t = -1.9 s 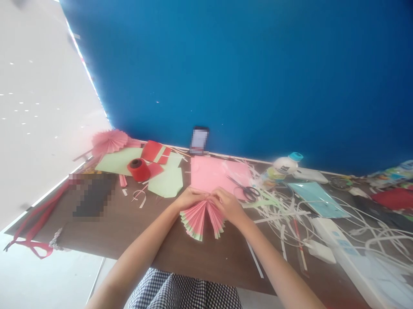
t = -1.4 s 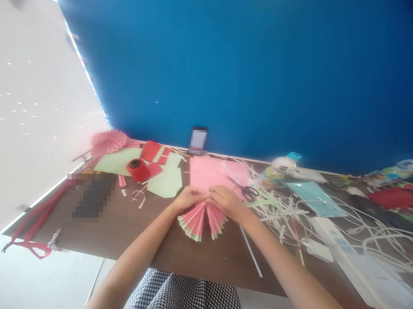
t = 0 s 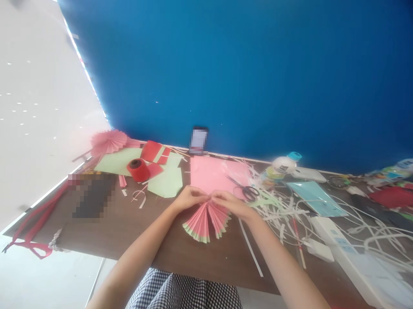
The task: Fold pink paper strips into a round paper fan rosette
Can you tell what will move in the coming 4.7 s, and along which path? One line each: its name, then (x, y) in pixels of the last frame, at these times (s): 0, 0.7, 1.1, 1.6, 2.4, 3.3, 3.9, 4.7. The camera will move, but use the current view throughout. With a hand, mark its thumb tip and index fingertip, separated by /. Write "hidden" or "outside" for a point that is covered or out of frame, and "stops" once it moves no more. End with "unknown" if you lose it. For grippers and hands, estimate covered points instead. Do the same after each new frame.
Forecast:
pink pleated paper fan with green edge: (206, 220) (209, 219) (207, 218) (211, 218) (208, 215) (207, 206) (205, 205) (209, 210)
left hand: (209, 199)/(210, 198) (209, 196)/(209, 198) (208, 195)/(208, 197) (208, 196)/(207, 197) (205, 196)/(211, 196) (204, 188)/(203, 191) (205, 188)/(203, 190) (202, 186)/(201, 189)
right hand: (213, 197)/(209, 201) (210, 195)/(206, 197) (209, 194)/(207, 198) (212, 196)/(207, 197) (209, 195)/(206, 197) (218, 184)/(210, 186) (211, 188)/(211, 191) (217, 192)/(217, 196)

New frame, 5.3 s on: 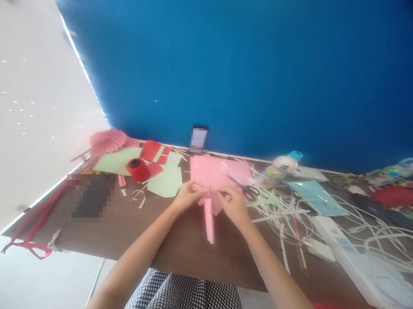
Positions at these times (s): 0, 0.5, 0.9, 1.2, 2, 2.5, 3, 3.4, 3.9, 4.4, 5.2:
pink pleated paper fan with green edge: (209, 216) (212, 217) (208, 215) (206, 213) (200, 205) (199, 204) (198, 205) (199, 205) (196, 208) stops
left hand: (207, 191)/(205, 188) (207, 194)/(210, 194) (204, 191)/(206, 192) (203, 189)/(205, 190) (202, 188)/(204, 185) (199, 190)/(203, 187) (198, 190)/(202, 186) (198, 189)/(203, 186) (199, 188)/(202, 186) (196, 184)/(199, 181) (197, 191)/(201, 184)
right hand: (215, 191)/(215, 194) (205, 187)/(205, 191) (206, 192)/(205, 193) (205, 191)/(202, 194) (208, 187)/(203, 181) (205, 187)/(200, 186) (203, 187)/(200, 188) (208, 187)/(206, 189) (203, 186)/(202, 190) (206, 183)/(206, 189) (204, 194)/(204, 197)

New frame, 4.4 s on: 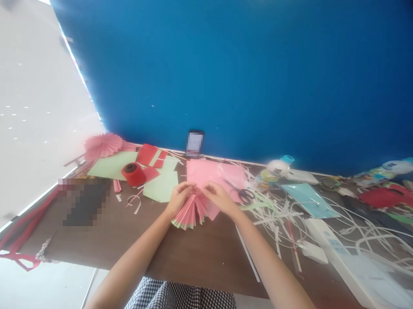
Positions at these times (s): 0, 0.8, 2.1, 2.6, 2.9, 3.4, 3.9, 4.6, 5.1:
left hand: (192, 188)/(195, 185) (192, 195)/(197, 188) (199, 193)/(200, 196) (194, 187)/(191, 190) (197, 189)/(193, 194) (195, 189)/(191, 194) (193, 188)/(190, 191) (194, 190)/(195, 184) (194, 189)/(199, 185)
right hand: (202, 187)/(202, 193) (199, 199)/(199, 201) (207, 197)/(204, 203) (208, 199)/(206, 199) (209, 195)/(211, 198) (208, 197)/(210, 201) (207, 203)/(205, 207) (208, 201)/(208, 204) (209, 199)/(208, 201)

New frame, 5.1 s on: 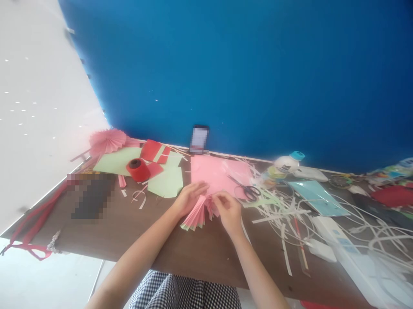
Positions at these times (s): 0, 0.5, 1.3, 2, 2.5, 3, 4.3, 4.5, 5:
pink pleated paper fan with green edge: (197, 213) (200, 208) (199, 207) (197, 218) (194, 221) (199, 208) (210, 201) (204, 203) (205, 203)
black-handled scissors: (245, 190) (245, 190) (245, 190) (245, 190) (245, 190) (245, 189) (230, 192) stops
left hand: (199, 185)/(204, 182) (203, 192)/(204, 187) (204, 193)/(207, 189) (204, 194)/(205, 198) (207, 198)/(211, 201) (200, 187)/(198, 178) (208, 177)/(212, 171) (209, 178)/(212, 174) (212, 179)/(215, 174)
right hand: (215, 196)/(214, 197) (218, 196)/(217, 191) (214, 201)/(213, 199) (214, 198)/(212, 204) (212, 192)/(210, 197) (248, 191)/(249, 191) (232, 198)/(243, 206) stops

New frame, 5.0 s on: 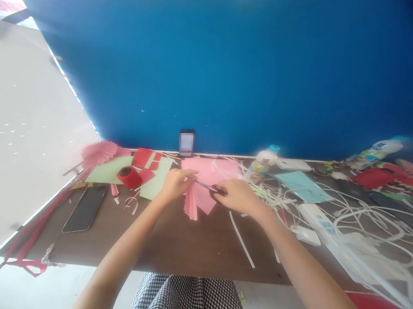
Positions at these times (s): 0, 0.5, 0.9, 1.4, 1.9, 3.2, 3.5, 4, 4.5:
pink pleated paper fan with green edge: (192, 201) (195, 201) (196, 199) (191, 195) (172, 199) (182, 186) (184, 190) (187, 188) (187, 188)
black-handled scissors: (211, 188) (211, 188) (212, 187) (211, 187) (228, 192) (217, 189) stops
curled white tape strip: hidden hidden hidden hidden (232, 186) (233, 179) (241, 164) (194, 181) (191, 177)
left hand: (196, 177)/(199, 173) (195, 178)/(199, 173) (195, 177)/(199, 172) (188, 172)/(192, 168) (159, 185)/(156, 188) (183, 188)/(176, 179) (183, 191)/(177, 182) (188, 189)/(191, 188) (188, 190)/(191, 189)
right hand: (214, 192)/(224, 199) (215, 193)/(224, 199) (216, 193)/(225, 198) (216, 192)/(223, 197) (234, 199)/(237, 201) (237, 182)/(237, 183) (248, 168)/(248, 167) (206, 188)/(204, 185) (237, 182)/(244, 174)

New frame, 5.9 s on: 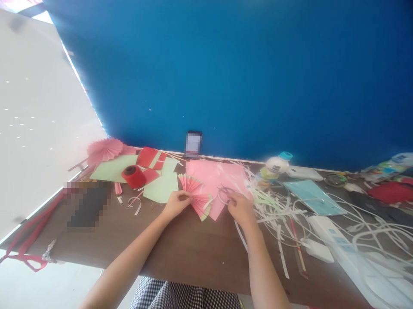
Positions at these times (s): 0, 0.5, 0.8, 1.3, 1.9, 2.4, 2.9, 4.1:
curled white tape strip: (220, 189) (219, 190) (230, 184) (231, 183) (221, 190) (201, 174) (201, 175) (173, 162)
left hand: (193, 199)/(193, 197) (204, 199)/(208, 196) (225, 194)/(227, 193) (219, 194)/(221, 198) (208, 181)/(214, 187) (207, 190)/(209, 190) (202, 197)/(209, 194) (176, 180)/(179, 175)
right hand: (235, 201)/(225, 197) (225, 196)/(220, 189) (227, 195)/(224, 188) (225, 195)/(222, 188) (229, 193)/(226, 190) (234, 193)/(234, 193) (216, 198)/(214, 198) (228, 192)/(228, 184)

